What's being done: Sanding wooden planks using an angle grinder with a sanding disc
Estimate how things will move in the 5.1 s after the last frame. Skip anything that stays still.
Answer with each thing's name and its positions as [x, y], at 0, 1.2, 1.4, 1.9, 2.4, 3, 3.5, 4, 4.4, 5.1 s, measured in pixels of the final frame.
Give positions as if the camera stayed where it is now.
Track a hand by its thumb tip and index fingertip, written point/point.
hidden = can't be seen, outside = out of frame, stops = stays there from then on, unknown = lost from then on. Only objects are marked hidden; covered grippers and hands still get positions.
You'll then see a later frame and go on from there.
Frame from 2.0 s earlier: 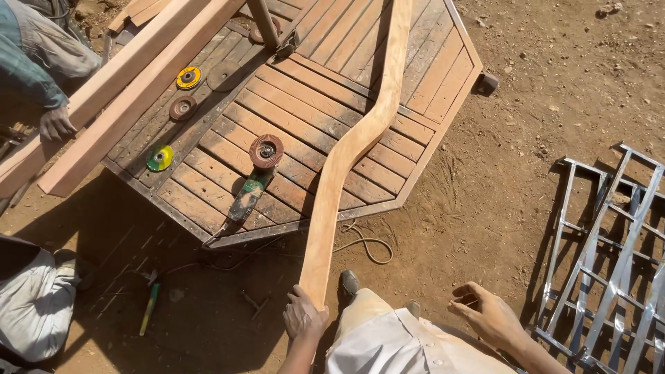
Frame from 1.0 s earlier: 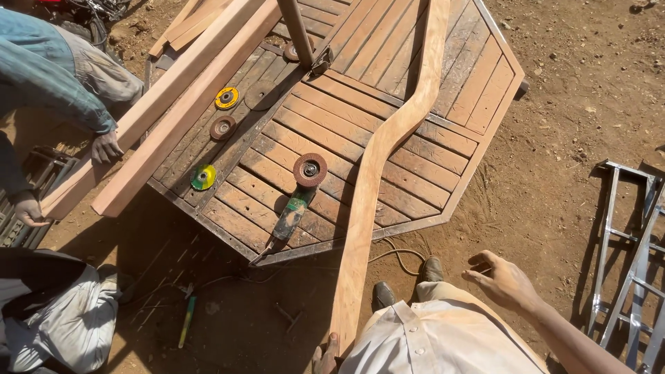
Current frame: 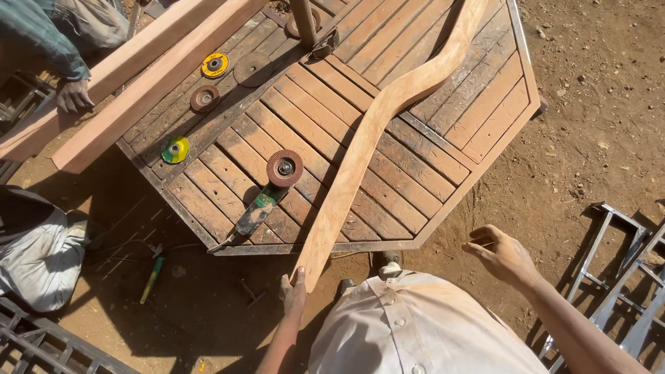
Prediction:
green angle grinder with sanding disc: [266, 198] [276, 193] [271, 209] [277, 307] [437, 254] [550, 223] [517, 202] [426, 180] [361, 240] [366, 202]
left hand: [298, 266]/[285, 274] [282, 227]/[260, 216] [278, 245]/[265, 235] [296, 338]/[276, 353] [460, 302]/[442, 270] [511, 274]/[492, 271] [490, 269]/[478, 262] [325, 287]/[297, 289] [317, 297]/[289, 275] [265, 301]/[283, 287]
right hand: [462, 245]/[469, 237] [434, 289]/[444, 283] [428, 285]/[437, 276] [413, 265]/[416, 254] [423, 235]/[415, 245] [547, 192]/[543, 199] [500, 190]/[503, 193] [410, 195]/[423, 185] [370, 253]/[372, 230] [364, 227]/[369, 200]

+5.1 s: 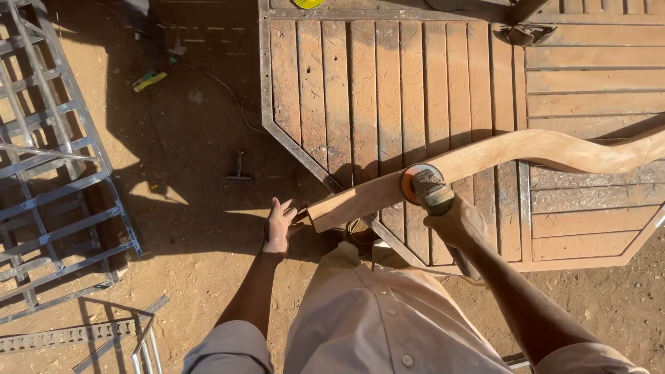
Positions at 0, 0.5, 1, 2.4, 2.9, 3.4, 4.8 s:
green angle grinder with sanding disc: [442, 210] [424, 209] [342, 226] [361, 247] [438, 234] [412, 235] [464, 197]
left hand: [271, 198]/[289, 198] [255, 193]/[286, 201] [248, 194]/[284, 205] [259, 192]/[283, 199] [261, 192]/[286, 199] [261, 191]/[285, 199] [332, 224]/[315, 184]
right hand: [419, 228]/[441, 209] [403, 226]/[425, 211] [340, 245]/[354, 227] [354, 264]/[370, 240] [416, 250]/[438, 230] [400, 252]/[416, 235] [454, 214]/[473, 200]

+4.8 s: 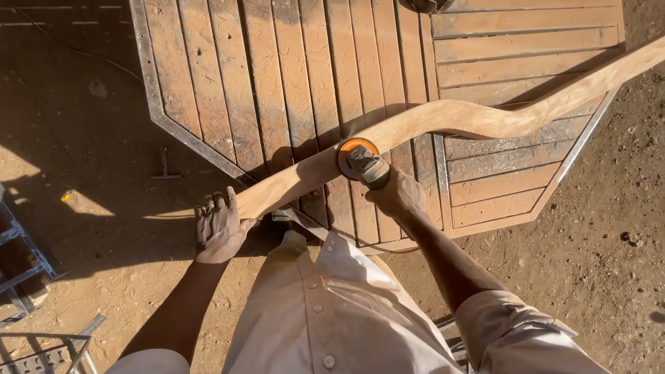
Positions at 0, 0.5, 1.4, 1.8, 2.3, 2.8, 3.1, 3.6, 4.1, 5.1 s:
green angle grinder with sanding disc: [377, 179] [357, 191] [350, 203] [467, 169] [419, 178] [402, 181] [505, 156] [430, 156] [506, 147] [485, 160]
left hand: [252, 221]/[227, 181] [252, 221]/[228, 187] [257, 221]/[225, 192] [262, 218]/[227, 191] [257, 219]/[225, 191] [259, 218]/[225, 190] [260, 218]/[226, 189] [258, 215]/[221, 186] [259, 216]/[222, 186] [268, 215]/[229, 186]
right hand: [368, 198]/[387, 181] [356, 209]/[367, 188] [347, 220]/[359, 197] [443, 177]/[462, 167] [403, 193]/[419, 180] [394, 195]/[409, 176] [482, 160]/[497, 158] [429, 173]/[439, 149] [491, 153]/[498, 153] [467, 162]/[475, 163]

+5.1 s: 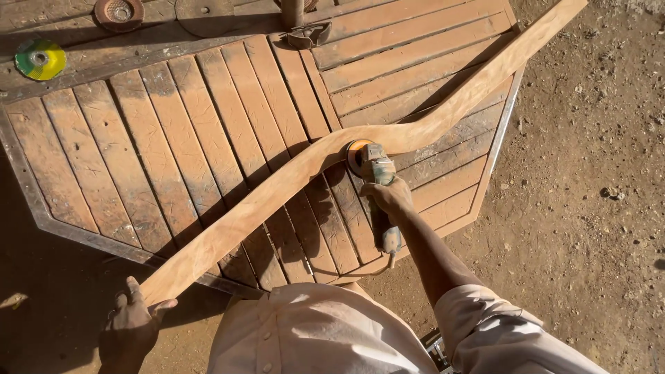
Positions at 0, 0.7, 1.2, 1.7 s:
curved wooden plank: [348, 137] [350, 139] [345, 140] [337, 146]
green angle grinder with sanding disc: [380, 187] [388, 191] [315, 209] [386, 161]
right hand: [362, 194]/[373, 192] [368, 197]/[378, 195] [309, 224]/[321, 205] [365, 164]/[376, 163]

